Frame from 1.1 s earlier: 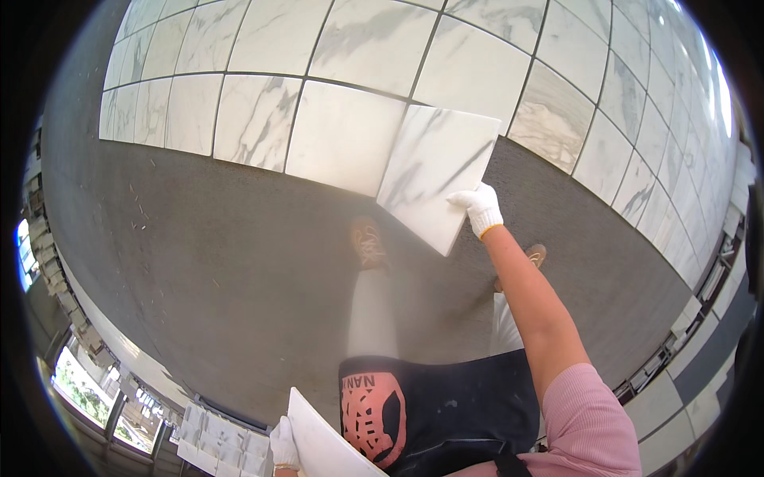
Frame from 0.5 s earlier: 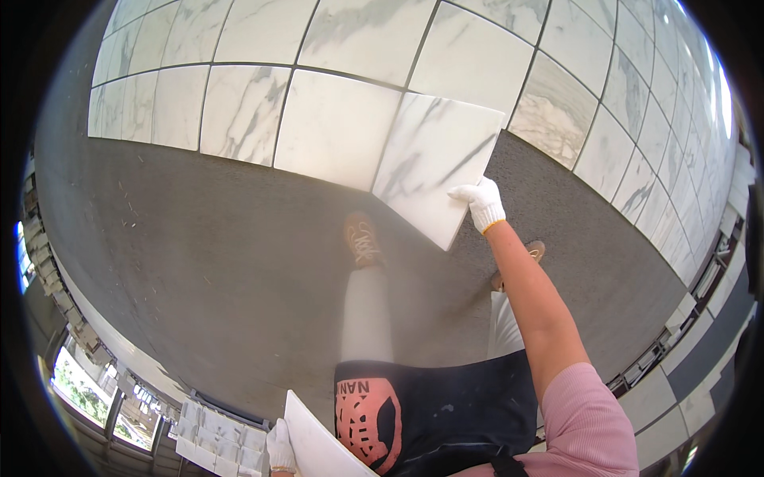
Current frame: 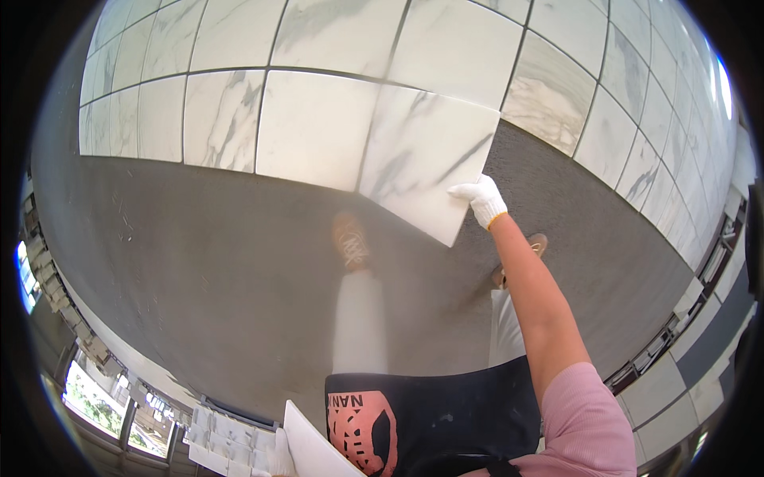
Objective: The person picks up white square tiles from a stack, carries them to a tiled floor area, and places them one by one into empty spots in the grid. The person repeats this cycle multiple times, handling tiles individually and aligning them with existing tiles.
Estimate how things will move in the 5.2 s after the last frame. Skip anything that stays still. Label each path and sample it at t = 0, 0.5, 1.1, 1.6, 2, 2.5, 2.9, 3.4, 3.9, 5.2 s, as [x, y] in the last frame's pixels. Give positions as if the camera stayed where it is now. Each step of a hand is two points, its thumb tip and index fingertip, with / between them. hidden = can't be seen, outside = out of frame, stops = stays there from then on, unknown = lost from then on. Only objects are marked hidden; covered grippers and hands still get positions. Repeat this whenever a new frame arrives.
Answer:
plain white square tile: [313, 451] [301, 435] [307, 441] [338, 454] [372, 312] [504, 212] [514, 191] [514, 186] [515, 184] [514, 177]
left hand: [277, 423]/[293, 428] [282, 399]/[294, 411] [289, 406]/[302, 421] [284, 419]/[295, 431] [261, 280]/[262, 283] [461, 191]/[449, 192] [485, 177]/[469, 180] [489, 177]/[473, 177] [466, 219]/[456, 215] [475, 218]/[457, 205]
right hand: [452, 191]/[452, 182] [459, 185]/[467, 185] [465, 191]/[473, 190] [428, 452]/[383, 432] [443, 317]/[439, 300] [547, 208]/[548, 205] [551, 189]/[551, 189] [548, 184]/[550, 186] [549, 185]/[553, 187] [549, 191]/[556, 188]

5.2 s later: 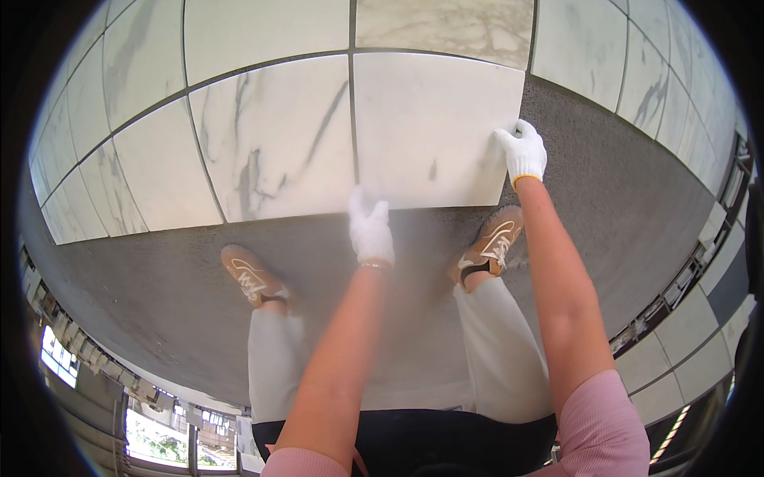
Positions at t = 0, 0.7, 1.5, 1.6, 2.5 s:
right hand: [500, 134]/[515, 125] [489, 81]/[482, 61] [512, 109]/[532, 93] [510, 110]/[530, 94] [505, 103]/[524, 95]

